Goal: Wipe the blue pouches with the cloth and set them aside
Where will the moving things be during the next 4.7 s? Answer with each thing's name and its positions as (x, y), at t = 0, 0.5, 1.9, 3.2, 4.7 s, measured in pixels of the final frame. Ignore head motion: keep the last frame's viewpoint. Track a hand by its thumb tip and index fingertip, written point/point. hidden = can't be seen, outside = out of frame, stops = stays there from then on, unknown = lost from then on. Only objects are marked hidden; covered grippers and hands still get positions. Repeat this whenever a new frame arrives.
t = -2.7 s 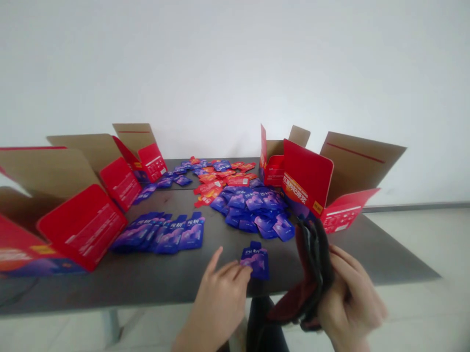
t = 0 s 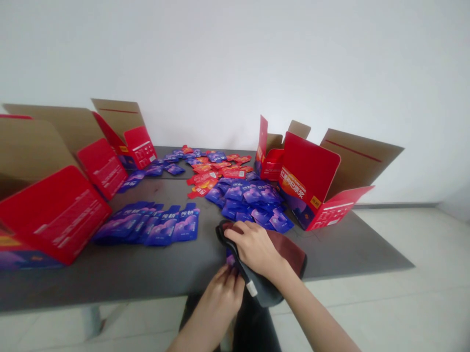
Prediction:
brown and gray cloth: (266, 262) (269, 262) (262, 283) (253, 261) (279, 253)
blue pouch: (231, 259) (234, 254) (221, 257) (216, 254) (212, 244)
left hand: (231, 285)/(242, 274) (219, 264)/(227, 257) (211, 276)/(220, 265) (210, 278)/(222, 273) (204, 262)/(200, 255)
right hand: (234, 240)/(226, 237) (248, 223)/(239, 220) (237, 247)/(226, 247) (222, 238)/(213, 234) (285, 220)/(273, 215)

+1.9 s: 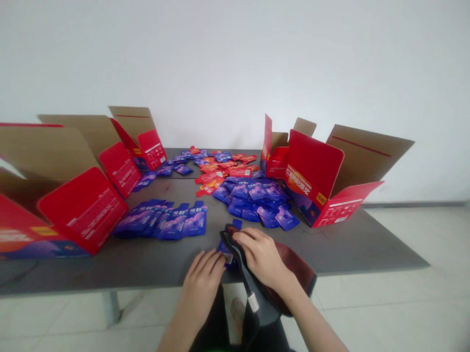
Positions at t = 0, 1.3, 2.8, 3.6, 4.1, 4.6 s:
brown and gray cloth: (266, 276) (257, 255) (282, 247) (288, 254) (295, 252) (296, 256)
blue pouch: (227, 251) (224, 250) (219, 240) (216, 244) (175, 221) (169, 223)
left hand: (217, 269)/(226, 259) (216, 271)/(227, 267) (211, 255)/(207, 250) (194, 262)/(210, 250) (167, 228)/(176, 220) (160, 238)/(166, 230)
right hand: (241, 242)/(231, 242) (227, 233)/(219, 230) (287, 216)/(276, 211) (298, 232)/(287, 225) (311, 238)/(300, 229) (312, 242)/(301, 234)

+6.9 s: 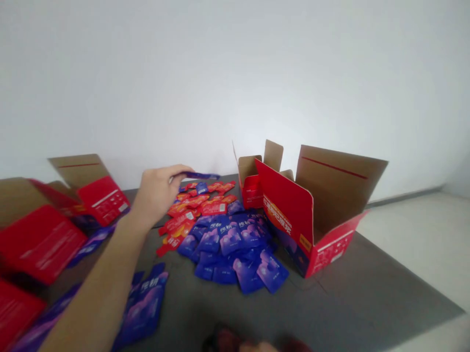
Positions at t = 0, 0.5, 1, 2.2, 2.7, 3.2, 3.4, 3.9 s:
blue pouch: (200, 176) (214, 332) (211, 313) outside (204, 316) (207, 313) outside (207, 313)
left hand: (185, 174)/(192, 171) outside/(201, 334) (242, 345)/(232, 318) outside outside outside outside outside

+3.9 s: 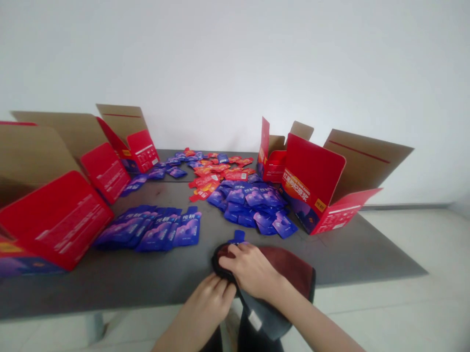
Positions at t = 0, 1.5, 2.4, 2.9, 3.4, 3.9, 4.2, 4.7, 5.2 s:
brown and gray cloth: (269, 287) (276, 289) (274, 290) (271, 280) (266, 285) (261, 285) (261, 267) (255, 263) (253, 276)
blue pouch: (238, 239) (230, 260) (232, 293) (227, 284) (218, 274) (222, 241) (219, 264) (217, 266) (215, 270)
left hand: (220, 293)/(233, 288) (225, 283)/(232, 261) (227, 269)/(226, 273) (209, 295)/(225, 284) (215, 292)/(217, 274) (204, 290)/(217, 282) (203, 291)/(220, 280) stops
right hand: (230, 268)/(226, 269) (266, 236)/(253, 236) (242, 250)/(235, 248) (236, 242)/(231, 240) (227, 261)/(221, 260) (218, 272)/(212, 271) (227, 237)/(219, 236) (219, 238)/(212, 239) (213, 257)/(209, 257)

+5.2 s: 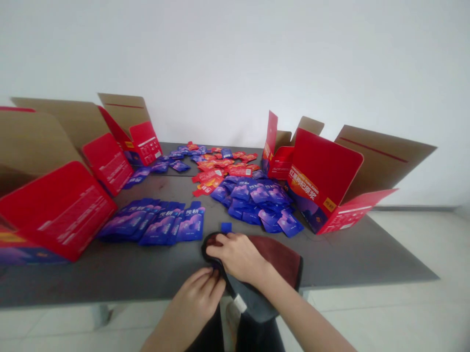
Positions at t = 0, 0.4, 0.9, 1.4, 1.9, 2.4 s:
brown and gray cloth: (257, 274) (257, 271) (263, 264) (279, 275) (286, 294) (290, 293)
blue pouch: (219, 266) (217, 261) (227, 262) (235, 270) (203, 230) (146, 222)
left hand: (211, 287)/(225, 279) (208, 285)/(225, 282) (217, 280)/(226, 278) (221, 281)/(230, 261) (175, 260)/(192, 246) (140, 231)/(145, 220)
right hand: (216, 253)/(212, 253) (220, 250)/(214, 249) (243, 221)/(233, 218) (255, 242)/(247, 242) (291, 260)/(279, 251) (310, 281)/(297, 268)

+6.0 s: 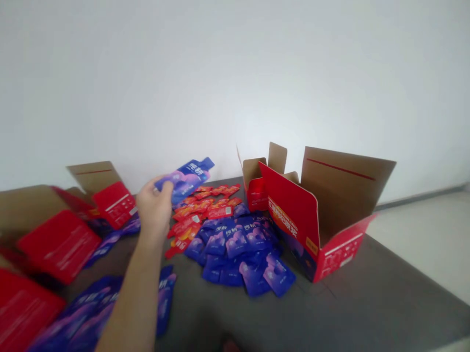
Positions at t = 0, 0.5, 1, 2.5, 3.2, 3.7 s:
blue pouch: hidden (186, 347) outside (199, 314) (199, 324) outside

